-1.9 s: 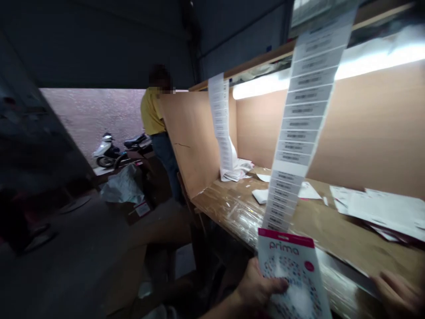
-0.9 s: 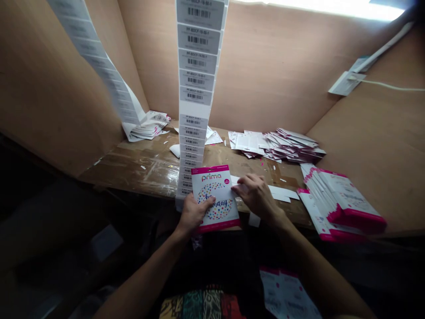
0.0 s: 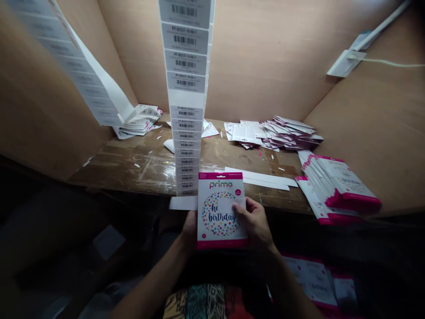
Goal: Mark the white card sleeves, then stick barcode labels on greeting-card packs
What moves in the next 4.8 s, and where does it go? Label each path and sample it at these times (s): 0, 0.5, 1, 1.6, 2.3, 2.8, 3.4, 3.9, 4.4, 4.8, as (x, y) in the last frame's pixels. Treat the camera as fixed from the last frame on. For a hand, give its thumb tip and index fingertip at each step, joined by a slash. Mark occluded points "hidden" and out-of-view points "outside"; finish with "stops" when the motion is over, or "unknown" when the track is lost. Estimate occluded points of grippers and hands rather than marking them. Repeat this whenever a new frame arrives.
bundle of pink-edged birthday packs: (222, 210) (216, 212) (173, 164) (189, 158) (182, 153) (195, 165) (212, 167) (211, 166) (345, 171) (348, 174)
long barcode label strip: (186, 97) (186, 97) (194, 97) (203, 96) (189, 93) (215, 97) stops
white paper band: (185, 204) (217, 209) (175, 165) (189, 157) (182, 152) (193, 164) (211, 166) (211, 166) hidden hidden
small barcode sticker: hidden hidden hidden hidden (208, 204) (206, 160) (221, 163) (219, 164) hidden hidden
left hand: (210, 203)/(224, 199) (206, 203)/(210, 203) (174, 169)/(170, 165) (191, 157)/(187, 154) (186, 152)/(180, 151) (197, 165)/(195, 161) (212, 166)/(208, 161) (208, 160)/(206, 159) (191, 158)/(187, 144) (207, 178)/(207, 169)
right hand: (234, 205)/(231, 202) (222, 208)/(223, 201) unknown

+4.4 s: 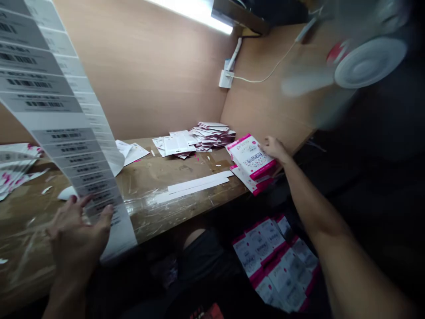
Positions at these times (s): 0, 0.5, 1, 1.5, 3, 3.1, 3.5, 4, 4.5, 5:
bundle of pink-edged birthday packs: hidden (180, 144) (173, 141) (161, 149) (173, 177) (172, 181) (160, 192) (150, 205) (147, 210) (153, 209)
white paper band: (201, 181) (201, 181) (201, 181) (201, 181) (201, 181) (201, 181) (201, 181) (211, 184) (216, 185) (208, 179)
left hand: (109, 207)/(95, 191) (148, 216)/(145, 206) (139, 219)/(140, 217) (151, 176)/(130, 154) (169, 189)/(158, 183) (171, 193)/(157, 185) (153, 192)/(154, 190) (143, 202)/(148, 199) (146, 207)/(140, 204) (155, 203)/(145, 202)
right hand: (249, 146)/(254, 143) (216, 164)/(217, 154) (188, 147)/(183, 143) (192, 128)/(191, 128) (186, 172)/(183, 154) (184, 180)/(175, 167) (192, 218)/(182, 187) (181, 190)/(181, 187) (188, 185)/(188, 180) (189, 159)/(192, 163)

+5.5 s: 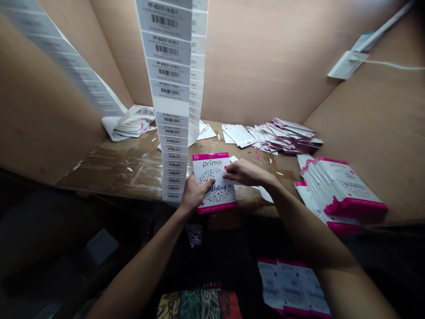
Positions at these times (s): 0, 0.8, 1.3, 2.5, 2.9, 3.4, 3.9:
bundle of pink-edged birthday packs: (214, 183) (224, 194) (219, 214) (170, 167) (154, 130) (156, 140) (163, 151)
long barcode label strip: (171, 106) (171, 106) (171, 106) (186, 104) (146, 84) (152, 80) (160, 92)
white paper band: (246, 181) (234, 191) (184, 213) (169, 166) (152, 130) (152, 139) (160, 150)
small barcode sticker: hidden hidden hidden hidden (190, 221) (187, 209) (193, 218)
left hand: (216, 178)/(208, 172) (209, 188)/(216, 187) (201, 198)/(211, 196) (171, 168)/(168, 162) (159, 127)/(148, 122) (158, 135)/(151, 133) (167, 149)/(161, 147)
right hand: (221, 178)/(237, 180) (239, 184)/(234, 184) (231, 202)/(230, 203) (180, 196)/(182, 189) (196, 212)/(205, 199) (190, 209)/(190, 198) (202, 219)/(200, 221)

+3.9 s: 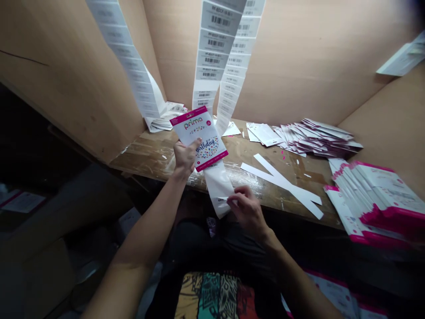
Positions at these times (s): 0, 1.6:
bundle of pink-edged birthday packs: (199, 139) (387, 178)
long barcode label strip: (207, 85) (210, 94)
right hand: (232, 203)/(229, 205) (359, 188)/(381, 172)

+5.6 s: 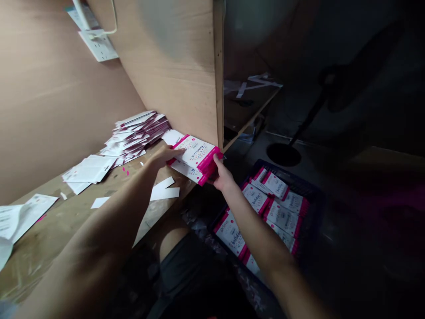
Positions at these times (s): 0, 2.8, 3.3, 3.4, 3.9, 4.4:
bundle of pink-edged birthday packs: hidden (112, 139) (99, 224) (101, 225) (117, 215) (0, 270)
left hand: (189, 152)/(181, 152) outside/(93, 311) (75, 272)/(80, 234) (77, 278)/(81, 235) (97, 231)/(112, 220) outside
right hand: (213, 156)/(210, 162) (109, 136)/(118, 142) (135, 218)/(117, 226) (140, 211)/(125, 219) (150, 208)/(127, 205) (72, 230)/(78, 196)

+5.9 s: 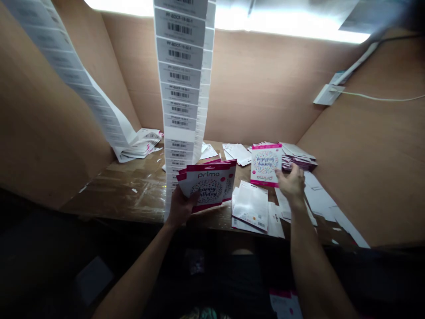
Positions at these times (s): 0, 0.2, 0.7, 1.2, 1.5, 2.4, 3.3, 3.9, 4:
bundle of pink-edged birthday packs: (209, 185) (212, 190) (224, 199) (226, 200) (212, 199) hidden (218, 202) (212, 207) (218, 208)
white paper band: hidden hidden hidden hidden hidden (297, 219) (267, 221) (227, 198) (225, 204)
single pink-edged birthday pack: (266, 165) (260, 173) stops
left hand: (200, 192)/(192, 183) (203, 201)/(195, 188) (224, 202)/(223, 192) (224, 208)/(223, 194) (210, 205)/(203, 195) unknown
right hand: (273, 168)/(272, 159) (241, 183)/(242, 170) (228, 184)/(220, 187) (232, 191)/(227, 190) (220, 199)/(223, 189) (304, 235)/(305, 228) (224, 218)/(230, 218) (229, 205)/(229, 196) (231, 204)/(234, 196)

